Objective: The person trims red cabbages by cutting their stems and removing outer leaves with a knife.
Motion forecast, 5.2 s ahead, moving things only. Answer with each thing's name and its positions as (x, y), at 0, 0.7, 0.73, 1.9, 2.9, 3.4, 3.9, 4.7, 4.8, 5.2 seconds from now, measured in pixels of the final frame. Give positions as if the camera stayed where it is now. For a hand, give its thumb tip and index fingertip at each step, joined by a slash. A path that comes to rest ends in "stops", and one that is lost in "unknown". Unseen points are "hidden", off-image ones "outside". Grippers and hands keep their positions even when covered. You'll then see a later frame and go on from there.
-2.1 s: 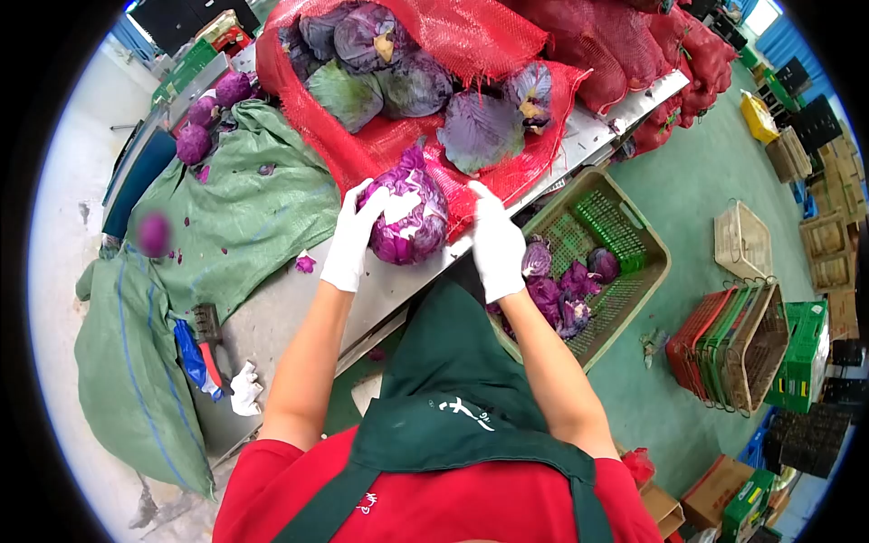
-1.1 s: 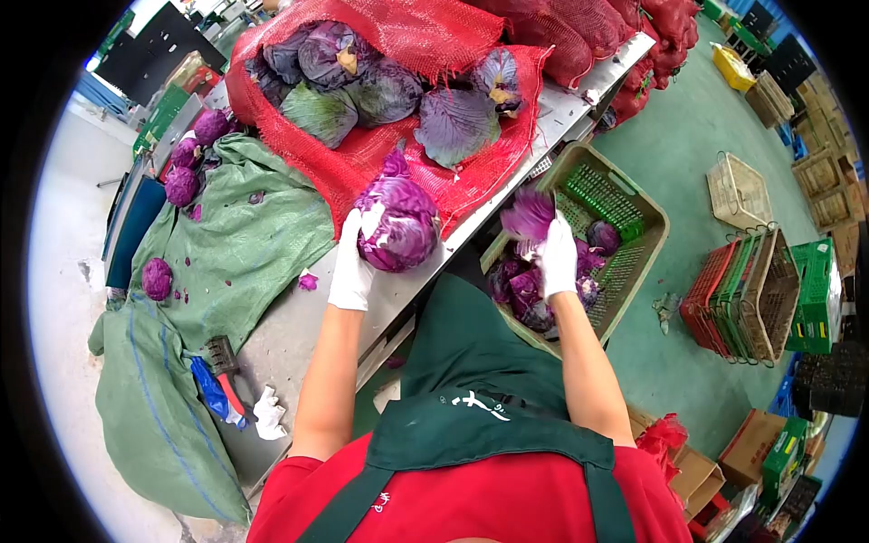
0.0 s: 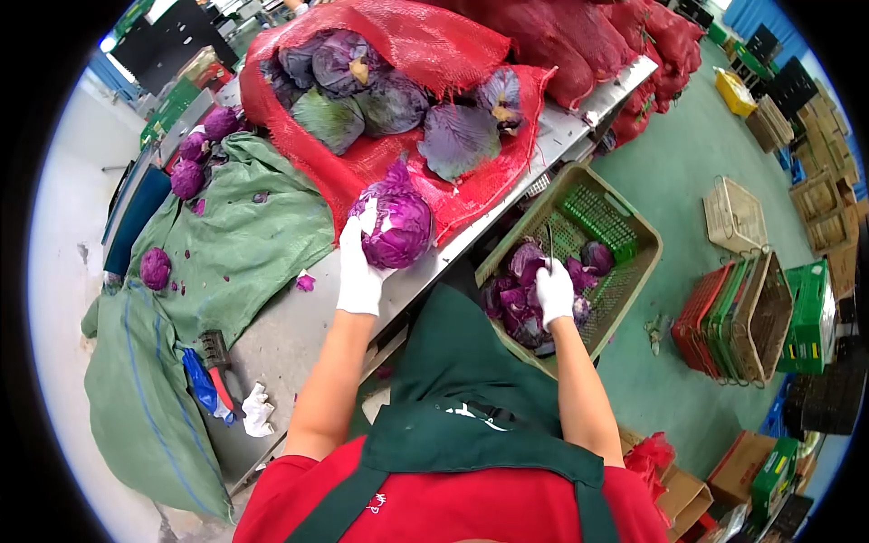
red cabbage: (394, 225) (411, 234) (411, 234) (415, 213) (455, 229) (455, 229) (469, 231) (418, 218) (422, 215) (427, 219)
knife with wooden handle: (550, 252) (462, 233) (464, 233) (481, 222) (496, 206) (499, 213) (525, 229) (515, 225) (488, 201) (465, 195)
left hand: (350, 211)/(366, 206) (377, 213)/(377, 197) (378, 213)/(377, 197) (388, 190)/(380, 174) (453, 219)/(440, 187) (457, 222)/(442, 192) (468, 227)/(460, 193) (404, 196)/(394, 178) (437, 207)/(399, 177) (441, 228)/(402, 177)
right hand: (540, 265)/(541, 255) (448, 236)/(452, 245) (450, 239)/(453, 245) (478, 237)/(467, 241) (478, 227)/(489, 221) (477, 220)/(487, 221) (503, 249)/(506, 233) (495, 243)/(512, 218) (465, 216)/(479, 198) (468, 212)/(466, 205)

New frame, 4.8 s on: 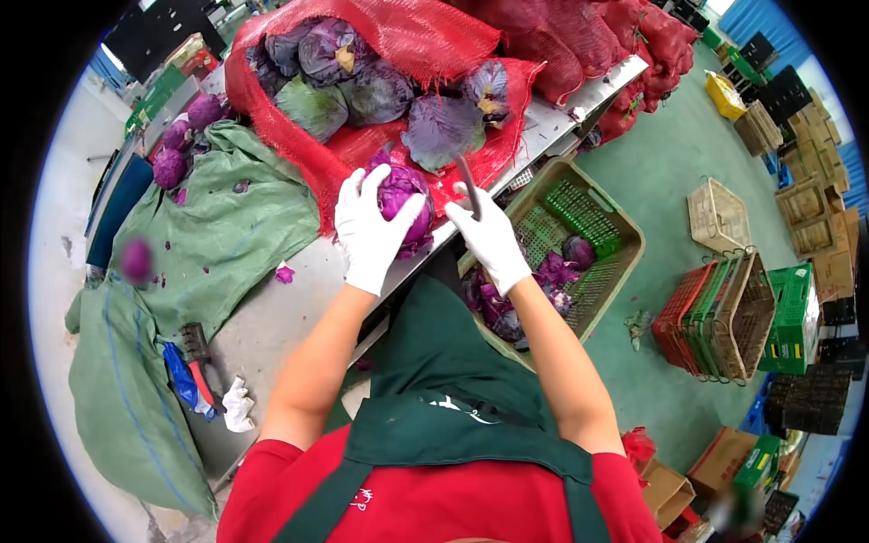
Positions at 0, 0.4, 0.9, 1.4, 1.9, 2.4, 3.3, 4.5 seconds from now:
red cabbage: (403, 206) (408, 211) (407, 212) (408, 216) (401, 216) (400, 222) (379, 222) (358, 224)
knife with wooden handle: (471, 194) (447, 187) (450, 186) (454, 186) (486, 205) (474, 194) (470, 210) (513, 232)
left hand: (419, 199)/(381, 168) (422, 220)/(384, 167) (419, 232)/(396, 173) (417, 239)/(396, 179) (410, 235)/(382, 177) (407, 249)/(387, 191) (385, 243)/(353, 188) (357, 222)/(328, 200)
right hand: (447, 208)/(461, 191) (450, 204)/(448, 197) (441, 219)/(455, 182) (453, 198)/(455, 189) (459, 233)/(481, 204) (468, 214)/(462, 210) (452, 229)/(457, 217) (508, 252)/(518, 231)

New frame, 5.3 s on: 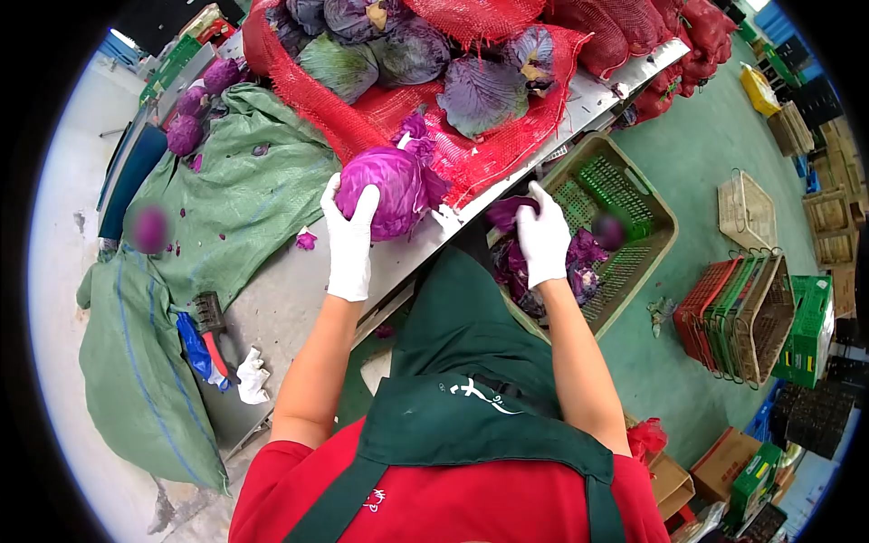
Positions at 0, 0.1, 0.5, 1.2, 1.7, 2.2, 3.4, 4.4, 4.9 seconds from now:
red cabbage: (382, 193) (391, 192) (385, 191) (387, 212) (421, 191) (440, 200) (422, 185) (421, 180) (410, 189)
knife with wooden handle: (487, 192) (473, 190) (434, 184) (463, 184) (483, 185) (486, 224) (468, 205) (444, 171) (507, 151)
left hand: (372, 184)/(341, 176) (386, 185)/(350, 173) (377, 182)/(343, 173) (378, 233)/(353, 198) (391, 170)/(377, 139) (431, 168)/(419, 146) (410, 149)/(397, 132) (408, 145)/(388, 132) (385, 170)/(367, 149)
right hand: (526, 206)/(535, 185) (454, 212)/(488, 167) (422, 214)/(440, 166) (561, 212)/(574, 186) (473, 201)/(469, 176) (484, 242)/(486, 256) (470, 218)/(473, 225) (445, 186)/(461, 150) (515, 161)/(503, 158)

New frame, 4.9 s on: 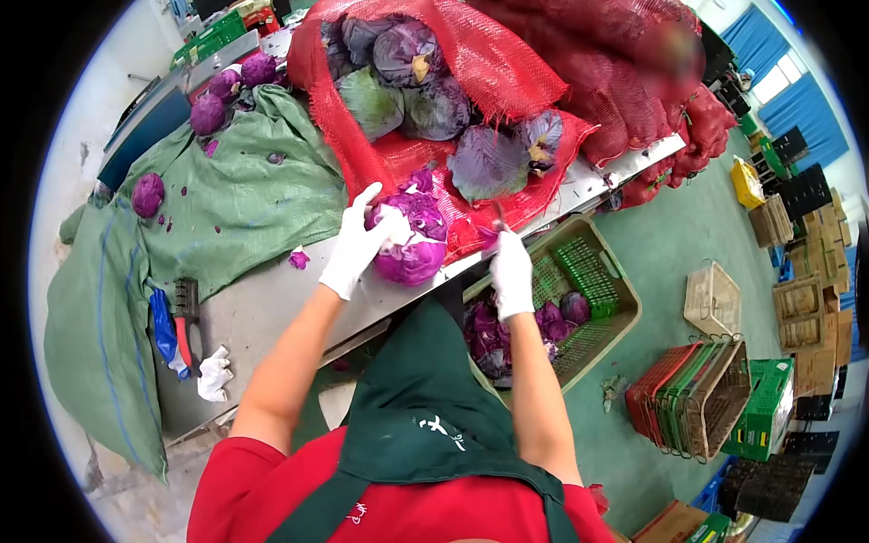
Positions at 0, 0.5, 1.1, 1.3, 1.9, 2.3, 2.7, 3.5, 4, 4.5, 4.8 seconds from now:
red cabbage: (409, 238) (405, 246) (412, 252) (407, 253) (398, 259) (390, 258) (389, 258) (412, 257) (403, 252) (420, 252) (416, 253)
knife with wooden handle: (501, 221) (496, 261) (459, 212) (462, 217) (556, 279) (424, 259) (451, 252) (476, 237) (489, 229) (506, 238) (516, 244)
left hand: (392, 215)/(379, 191) (409, 245)/(381, 212) (420, 259)/(384, 212) (412, 259)/(380, 208) (401, 260)/(374, 208) (383, 243)/(355, 227) (383, 245)/(357, 212) (413, 233)/(399, 202) (391, 231)/(376, 208) (421, 254)/(395, 209) (418, 253)/(391, 211)
right hand: (506, 232)/(495, 227) (501, 277)/(491, 264) (468, 229)/(465, 218) (449, 233)/(465, 223) (545, 293)/(562, 280) (433, 273)/(434, 253) (455, 271)/(446, 258) (444, 263)/(458, 231) (493, 238)/(490, 235) (485, 264)/(498, 236) (455, 242)/(460, 222)

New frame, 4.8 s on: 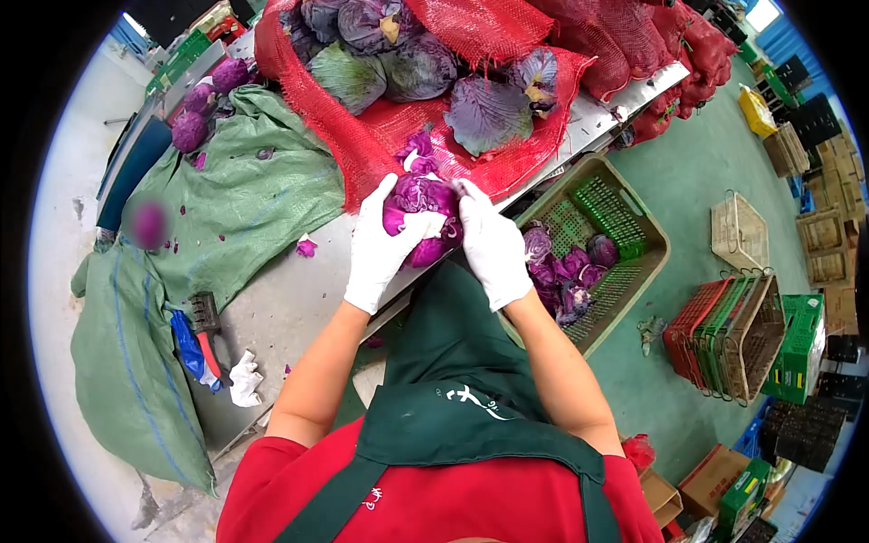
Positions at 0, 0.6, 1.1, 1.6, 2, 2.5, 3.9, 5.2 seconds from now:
red cabbage: (422, 219) (411, 220) (416, 218) (417, 220) (385, 211) (435, 212) (424, 213) (403, 211)
knife with wooden handle: (528, 192) (550, 201) (462, 239) (508, 225) (534, 217) (477, 208) (484, 205) (445, 207)
left hand: (423, 218)/(388, 180) (404, 217)/(381, 181) (418, 214)/(378, 185) (420, 217)/(378, 186) (369, 206)/(341, 194) (442, 250)/(400, 176) (424, 248)/(395, 168) (410, 210)/(362, 168)
right hand: (460, 199)/(463, 178) (534, 211)/(542, 210) (474, 257)/(468, 243) (464, 222)/(499, 193) (519, 236)/(526, 234) (485, 223)/(485, 199) (461, 220)/(475, 205) (424, 239)/(456, 196)

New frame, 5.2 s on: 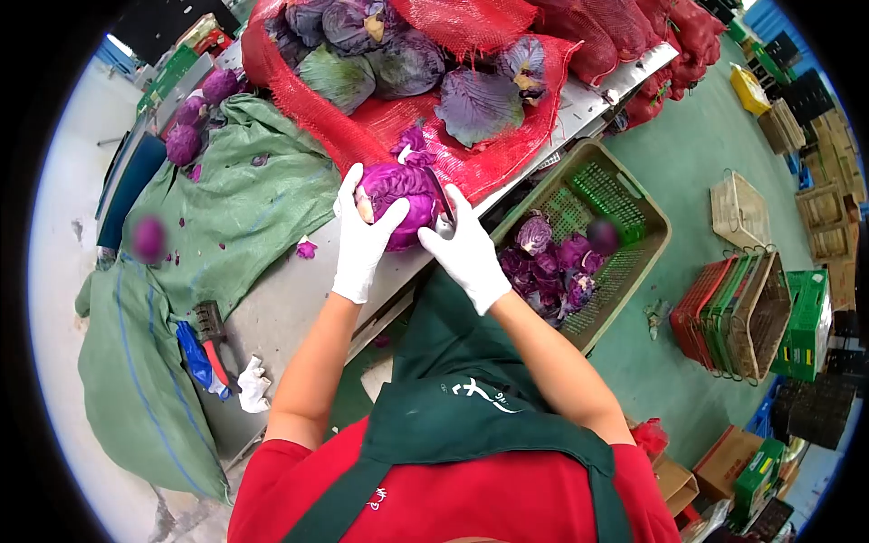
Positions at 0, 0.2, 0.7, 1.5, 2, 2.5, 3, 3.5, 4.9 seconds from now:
red cabbage: (399, 205) (388, 204) (400, 233) (409, 218) (411, 215) (417, 211) (418, 201) (418, 217) (434, 217)
knife with wooden handle: (441, 198) (454, 195) (478, 202) (542, 204) (478, 203) (435, 195) (442, 181) (530, 193) (474, 158)
left hand: (406, 203)/(355, 166) (383, 197)/(349, 164) (413, 245)/(363, 194) (416, 260)/(368, 182) (420, 247)/(377, 178) (422, 209)/(394, 164) (424, 192)/(398, 157) (428, 220)/(398, 172) (442, 229)/(418, 170)
right hand: (421, 231)/(451, 187) (449, 224)/(445, 212) (459, 228)/(471, 201) (530, 230)/(537, 204) (486, 210)/(477, 205) (453, 209)/(454, 166) (443, 189)/(446, 157) (531, 198)/(528, 185) (459, 169)/(472, 151)

